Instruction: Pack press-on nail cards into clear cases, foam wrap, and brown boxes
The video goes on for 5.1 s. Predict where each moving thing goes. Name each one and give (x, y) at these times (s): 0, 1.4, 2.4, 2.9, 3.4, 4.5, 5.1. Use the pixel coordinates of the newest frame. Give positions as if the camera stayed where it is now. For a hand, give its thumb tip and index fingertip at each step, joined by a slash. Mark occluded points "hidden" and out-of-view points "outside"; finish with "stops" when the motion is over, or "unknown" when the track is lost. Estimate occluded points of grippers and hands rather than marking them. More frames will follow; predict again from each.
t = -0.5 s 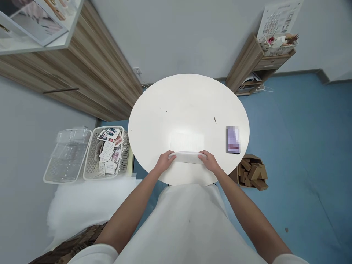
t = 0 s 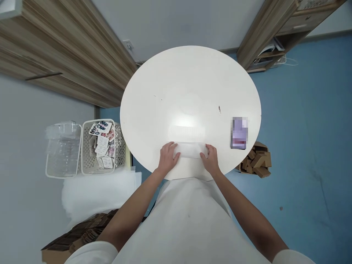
white foam wrap packet: (189, 147) (187, 156) (187, 153) (190, 152) stops
left hand: (178, 153)/(176, 145) (184, 176)/(183, 162) (182, 166)/(180, 168) (193, 165)/(196, 164) (192, 168)/(195, 160) (191, 162)/(188, 155) (186, 156)/(177, 150)
right hand: (202, 153)/(205, 146) (195, 169)/(197, 156) (194, 165)/(193, 153) (193, 167)/(191, 152) (195, 166)/(193, 153) (196, 158)/(197, 157) (198, 158)/(198, 145)

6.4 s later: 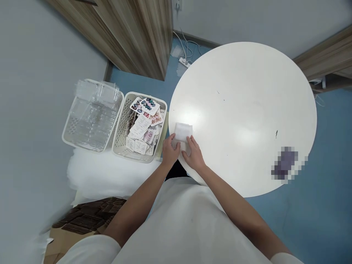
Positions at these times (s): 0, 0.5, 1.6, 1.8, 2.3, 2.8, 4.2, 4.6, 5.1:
brown cardboard mailer box: (62, 244) (62, 244) (62, 244) (62, 244) (62, 244) (98, 238) (90, 253) (103, 232) (132, 212)
left hand: (178, 143)/(175, 134) (179, 143)/(176, 133) (195, 192)/(190, 180) (188, 224)/(182, 205) outside outside outside outside outside/(87, 262)
right hand: (183, 152)/(187, 137) (184, 151)/(188, 136) (211, 188)/(208, 169) (202, 201)/(195, 182) outside outside/(109, 259) unknown

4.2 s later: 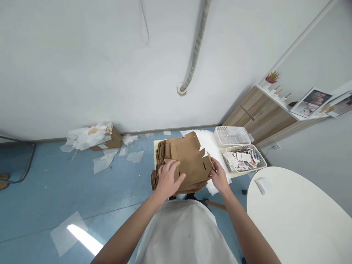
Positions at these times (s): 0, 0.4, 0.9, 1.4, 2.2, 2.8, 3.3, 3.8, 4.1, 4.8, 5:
brown cardboard mailer box: (190, 161) (202, 163) (228, 174) (286, 233) (292, 250) (295, 248) (288, 245) (285, 245) (283, 244) (276, 241) (279, 243)
left hand: (183, 175)/(181, 166) (179, 172)/(174, 163) (199, 171)/(201, 162) (262, 209)/(265, 204) (283, 226)/(281, 220) (275, 248)/(282, 246) (278, 240)/(290, 240) (274, 247)/(297, 240) (271, 248)/(292, 241) (258, 218)/(261, 208) (265, 221)/(264, 217)

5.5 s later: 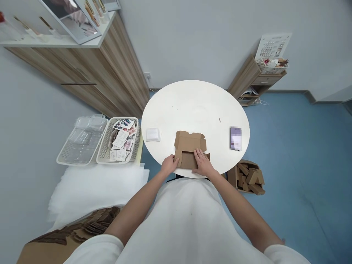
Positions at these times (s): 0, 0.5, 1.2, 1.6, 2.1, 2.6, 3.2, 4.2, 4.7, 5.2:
brown cardboard mailer box: (190, 150) (189, 153) (195, 147) (196, 147) (199, 147) (198, 146) (201, 137) (201, 134) stops
left hand: (178, 159)/(176, 160) (177, 161)/(175, 160) (189, 163)/(184, 145) (190, 164)/(185, 146) (191, 164)/(187, 149) (187, 160)/(184, 153) (193, 151)/(187, 147) (155, 146)/(148, 143) (153, 138)/(148, 133) (154, 140)/(153, 136)
right hand: (193, 172)/(194, 151) (195, 175)/(193, 153) (204, 161)/(213, 148) (213, 157)/(215, 151) (209, 160)/(210, 158) (209, 156)/(210, 154) (215, 149)/(213, 146) (185, 150)/(185, 145) (156, 136)/(162, 134) (159, 138)/(162, 135)

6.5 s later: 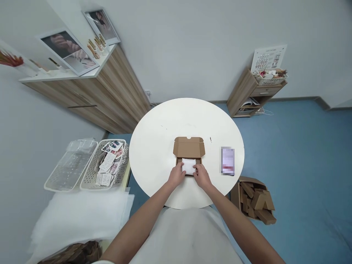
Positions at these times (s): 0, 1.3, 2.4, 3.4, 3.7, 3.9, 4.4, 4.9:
brown cardboard mailer box: (189, 155) (190, 161) (191, 183) (190, 174) stops
left hand: (184, 172)/(185, 165) (167, 154)/(176, 154) (181, 181)/(180, 177) (180, 183)/(174, 170) (178, 178)/(174, 168) (178, 176)/(175, 166) stops
right hand: (196, 174)/(192, 168) (209, 156)/(202, 153) (204, 183)/(201, 177) (205, 180)/(205, 167) (204, 174)/(201, 167) (203, 172)/(201, 165) stops

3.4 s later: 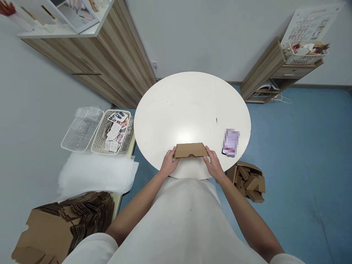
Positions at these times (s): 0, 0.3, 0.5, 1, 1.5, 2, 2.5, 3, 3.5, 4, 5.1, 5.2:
brown cardboard mailer box: (190, 150) (189, 150) (189, 150) (190, 149) (190, 148) (186, 158) (185, 163) (202, 176) (265, 210) (296, 217) hidden hidden
left hand: (180, 157)/(176, 145) (178, 153)/(176, 143) (179, 151)/(177, 142) (177, 148)/(177, 142) (178, 149)/(176, 142) (175, 164)/(173, 152) (176, 159)/(175, 153) (192, 164)/(192, 159) (261, 199)/(255, 189) (287, 210)/(279, 195) (173, 165)/(174, 159) (167, 164)/(168, 159)
right hand: (204, 157)/(206, 146) (204, 151)/(202, 145) (204, 150)/(203, 144) (205, 149)/(203, 145) (203, 149)/(202, 144) (191, 173)/(200, 160) (193, 175)/(202, 165) (212, 189)/(218, 180) (271, 228)/(275, 224) (289, 234)/(297, 240) (186, 171)/(187, 164) (180, 169)/(181, 163)

